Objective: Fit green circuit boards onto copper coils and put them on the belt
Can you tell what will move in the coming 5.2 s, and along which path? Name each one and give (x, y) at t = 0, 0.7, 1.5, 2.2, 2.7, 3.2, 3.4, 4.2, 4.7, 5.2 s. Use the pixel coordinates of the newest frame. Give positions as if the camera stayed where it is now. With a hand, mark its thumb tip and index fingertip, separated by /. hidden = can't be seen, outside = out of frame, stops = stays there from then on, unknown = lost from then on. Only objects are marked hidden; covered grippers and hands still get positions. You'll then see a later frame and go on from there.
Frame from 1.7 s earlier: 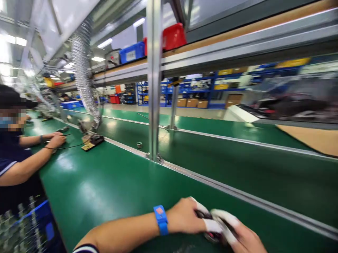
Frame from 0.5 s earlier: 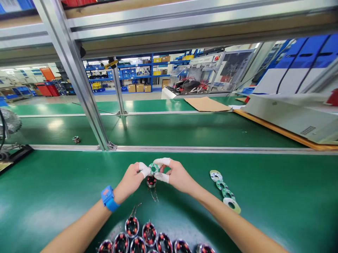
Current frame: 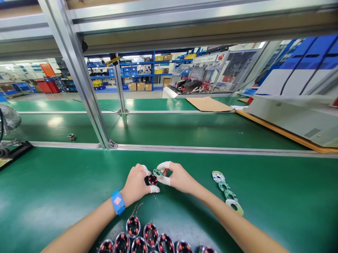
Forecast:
copper coil with black core: (152, 181) (153, 185) (154, 183) (153, 182) (156, 182) (156, 181) (157, 180) (155, 174) (155, 177) (156, 178)
green ring circuit board: (157, 174) (148, 177) (151, 174) (152, 177) (155, 176) (159, 173) (160, 174) (156, 162) (156, 168) (157, 172)
left hand: (159, 190)/(151, 180) (159, 185)/(149, 181) (158, 185)/(149, 183) (157, 189)/(151, 179) (150, 187)/(150, 193) (148, 190)/(150, 192) (147, 186)/(149, 191) (149, 178)/(151, 174) (160, 187)/(159, 180) (162, 190)/(159, 187)
right hand: (159, 178)/(157, 173) (156, 184)/(151, 176) (155, 185)/(156, 185) (157, 186)/(152, 172) (159, 186)/(152, 177) (158, 186)/(151, 177) (158, 186)/(151, 176) (159, 186)/(152, 176) (159, 179)/(158, 182) (160, 179)/(158, 183)

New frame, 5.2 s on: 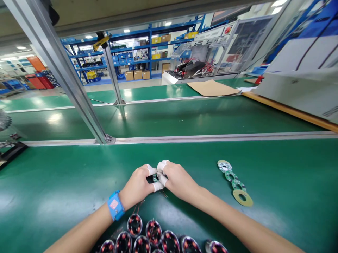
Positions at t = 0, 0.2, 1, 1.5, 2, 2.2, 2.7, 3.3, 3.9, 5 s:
copper coil with black core: (156, 180) (155, 180) (139, 129) (54, 138) stops
green ring circuit board: (156, 178) (155, 178) (139, 127) (53, 136) stops
copper coil with black core: (154, 232) (154, 232) (154, 232) (155, 213) (156, 177) (156, 178) (157, 181) (158, 183) (154, 174) (152, 172)
green ring circuit board: (224, 165) (224, 165) (224, 165) (224, 165) (224, 165) (224, 165) (224, 165) (224, 165) (224, 164) (171, 160)
green ring circuit board: (225, 167) (225, 167) (225, 167) (225, 167) (225, 167) (225, 167) (225, 167) (225, 167) (224, 166) (171, 160)
left hand: (164, 185)/(160, 182) (164, 184)/(161, 180) (141, 132)/(138, 131) (140, 152)/(140, 150) (157, 175)/(155, 176) (158, 182)/(156, 179) (154, 180)/(156, 185) (151, 180)/(153, 190) (157, 179)/(157, 166) (155, 176)/(154, 165)
right hand: (161, 173)/(160, 178) (162, 174)/(161, 179) (162, 217)/(147, 212) (159, 212)/(148, 206) (162, 169)/(155, 167) (156, 172)/(155, 174) (158, 172)/(158, 176) (157, 173)/(158, 178) (229, 165)/(230, 167) (181, 161)/(176, 150)

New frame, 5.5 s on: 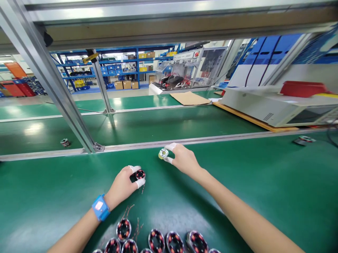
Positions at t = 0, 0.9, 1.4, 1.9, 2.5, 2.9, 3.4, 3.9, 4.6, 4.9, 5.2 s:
green ring circuit board: (163, 154) (144, 170) (151, 162) (141, 174) stops
left hand: (143, 179)/(143, 170) (140, 169)/(139, 178) (144, 183)/(139, 172) (146, 180)/(139, 176) (145, 179)/(138, 177) (145, 178)/(138, 177) (146, 180)/(138, 178) (145, 181)/(139, 179) (145, 181)/(139, 179) (145, 181)/(140, 178) (139, 182)/(141, 171)
right hand: (167, 158)/(165, 149) (148, 175)/(139, 163) (150, 166)/(150, 159) (143, 179)/(140, 171) (146, 178)/(141, 173) (147, 178)/(142, 174) (145, 179)/(141, 174) (144, 180)/(143, 178) (144, 181)/(142, 176) stops

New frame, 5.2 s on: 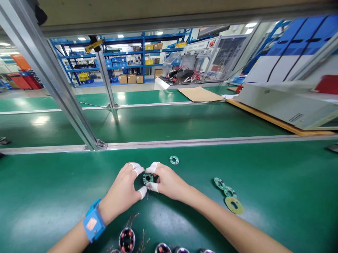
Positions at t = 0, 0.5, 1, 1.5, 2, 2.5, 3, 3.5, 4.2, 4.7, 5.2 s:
copper coil with black core: (148, 182) (149, 181) (149, 181) (149, 183) (146, 173) (57, 145) stops
green ring circuit board: (148, 179) (149, 178) (149, 178) (149, 179) (146, 170) (56, 141) stops
copper coil with black core: (163, 249) (163, 249) (163, 249) (163, 249) (163, 249) (154, 224) (149, 181) (150, 181) (152, 182) (155, 186) (157, 186)
left hand: (143, 186)/(147, 173) (143, 186)/(144, 192) (141, 193)/(145, 192) (136, 176)/(145, 167) (147, 169)/(147, 163) (134, 147)/(131, 141) (152, 177)/(149, 179) (157, 188)/(154, 180) (155, 182)/(155, 182) (152, 184)/(155, 183) (154, 182)/(151, 184)
right hand: (148, 186)/(144, 179) (152, 184)/(144, 176) (153, 184)/(144, 176) (157, 173)/(154, 171) (171, 198)/(165, 204) (160, 227)/(148, 220) (158, 177)/(149, 176) (154, 179)/(153, 179) (149, 176)/(150, 177) (153, 175)/(155, 180) (152, 175)/(158, 181)

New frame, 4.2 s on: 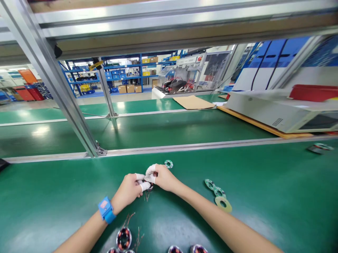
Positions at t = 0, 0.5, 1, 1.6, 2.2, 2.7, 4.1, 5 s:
green ring circuit board: (168, 164) (168, 164) (168, 164) (168, 164) (157, 167) (152, 171) (150, 181) (150, 180)
left hand: (150, 184)/(151, 185) (148, 187)/(151, 186) (150, 184)/(147, 187) (150, 179)/(146, 183) (151, 180)/(149, 171) (149, 178)/(147, 175) (153, 188)/(146, 183) (153, 186)/(146, 183)
right hand: (145, 179)/(146, 180) (149, 178)/(151, 183) (148, 178)/(154, 183) (154, 168)/(154, 172) (158, 167)/(155, 165) (151, 178)/(151, 170) (151, 185)/(147, 176) (151, 185)/(145, 177)

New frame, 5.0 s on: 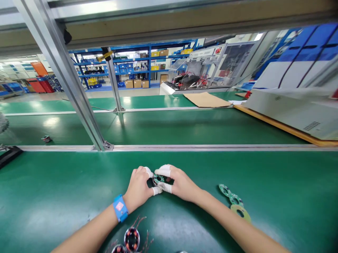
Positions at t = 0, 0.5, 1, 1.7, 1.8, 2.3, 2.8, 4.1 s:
left hand: (161, 186)/(154, 182) (161, 187)/(154, 182) (161, 187)/(153, 183) (162, 191)/(155, 181) (161, 192)/(155, 178) (156, 185)/(154, 192) (157, 190)/(156, 192) (157, 190)/(157, 181)
right hand: (159, 185)/(153, 176) (158, 184)/(157, 183) (157, 185)/(155, 181) (161, 187)/(155, 174) (163, 188)/(155, 174) (161, 186)/(156, 177) (161, 186)/(155, 179) (167, 181)/(158, 173)

